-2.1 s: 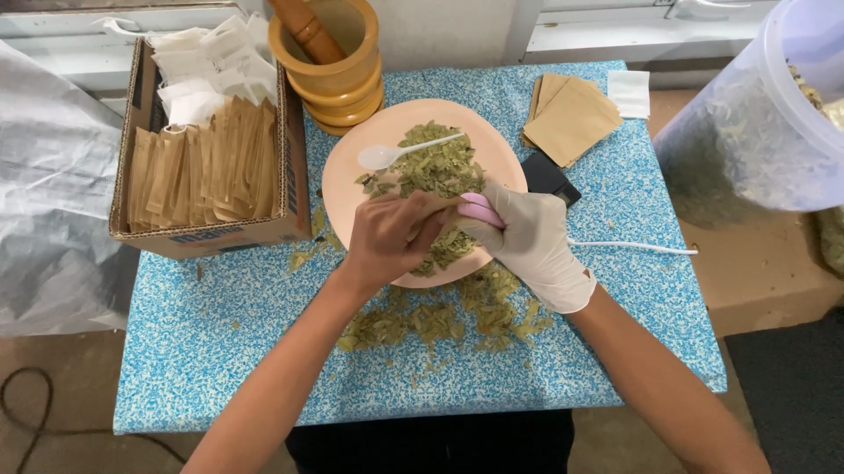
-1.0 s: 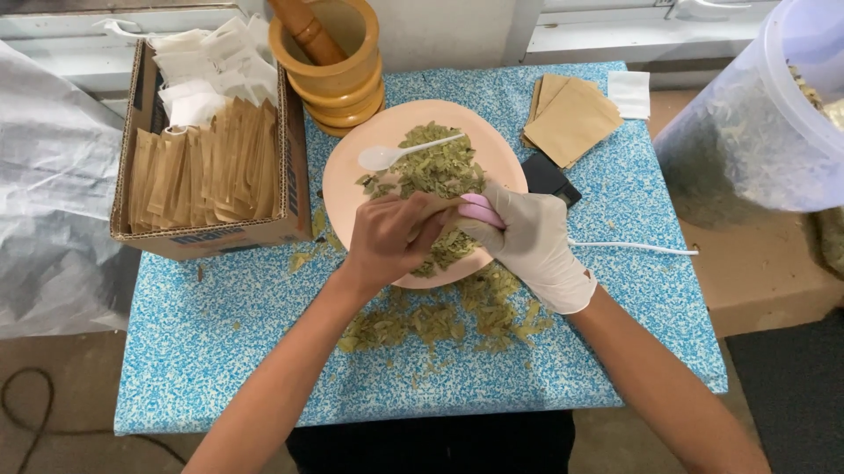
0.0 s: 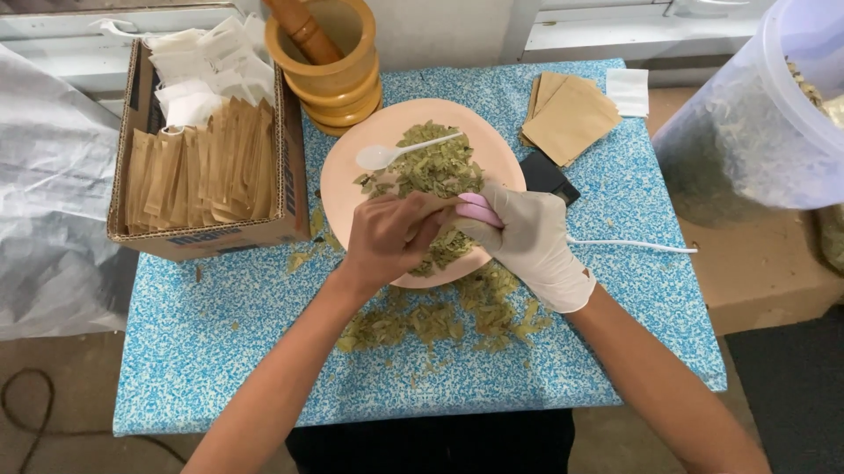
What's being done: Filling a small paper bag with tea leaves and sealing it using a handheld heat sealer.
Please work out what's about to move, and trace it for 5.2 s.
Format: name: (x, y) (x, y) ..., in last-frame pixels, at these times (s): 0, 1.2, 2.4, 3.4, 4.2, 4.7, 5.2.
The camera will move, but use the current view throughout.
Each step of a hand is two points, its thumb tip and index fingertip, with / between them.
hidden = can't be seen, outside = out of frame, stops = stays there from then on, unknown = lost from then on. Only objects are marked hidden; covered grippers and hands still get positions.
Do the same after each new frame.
small brown paper bag: (440, 204) (440, 205) (448, 222) (449, 218) (444, 216) (450, 205) (453, 202)
left hand: (443, 210)/(448, 206) (444, 210)/(448, 208) (448, 220)/(459, 215) (465, 236)/(474, 194) (465, 232)/(470, 198) (465, 232)/(463, 197) (461, 225)/(463, 207)
right hand: (466, 216)/(480, 218) (464, 217)/(482, 219) (447, 233)/(477, 221) (449, 230)/(484, 223) (463, 226)/(494, 232) (466, 218)/(489, 223) (463, 214)/(487, 221)

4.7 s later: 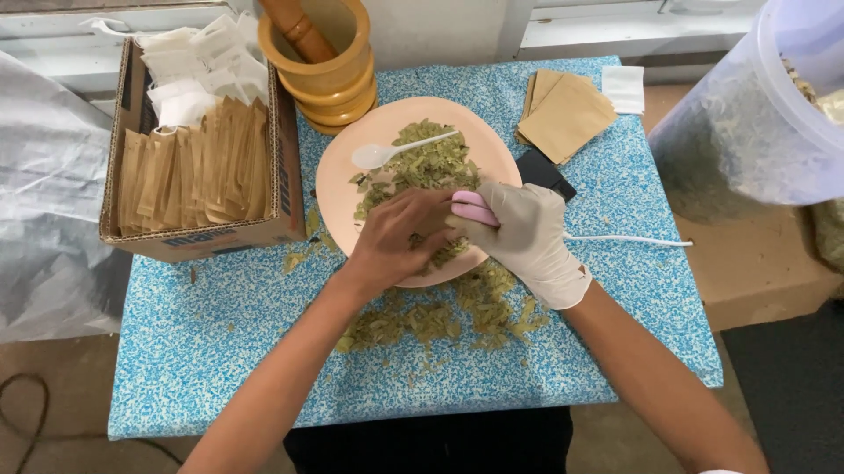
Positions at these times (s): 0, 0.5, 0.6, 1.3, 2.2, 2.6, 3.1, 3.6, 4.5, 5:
left hand: (462, 230)/(460, 195) (458, 224)/(460, 205) (456, 224)/(457, 205) (438, 207)/(456, 200) (441, 208)/(453, 205) (443, 209)/(455, 204) stops

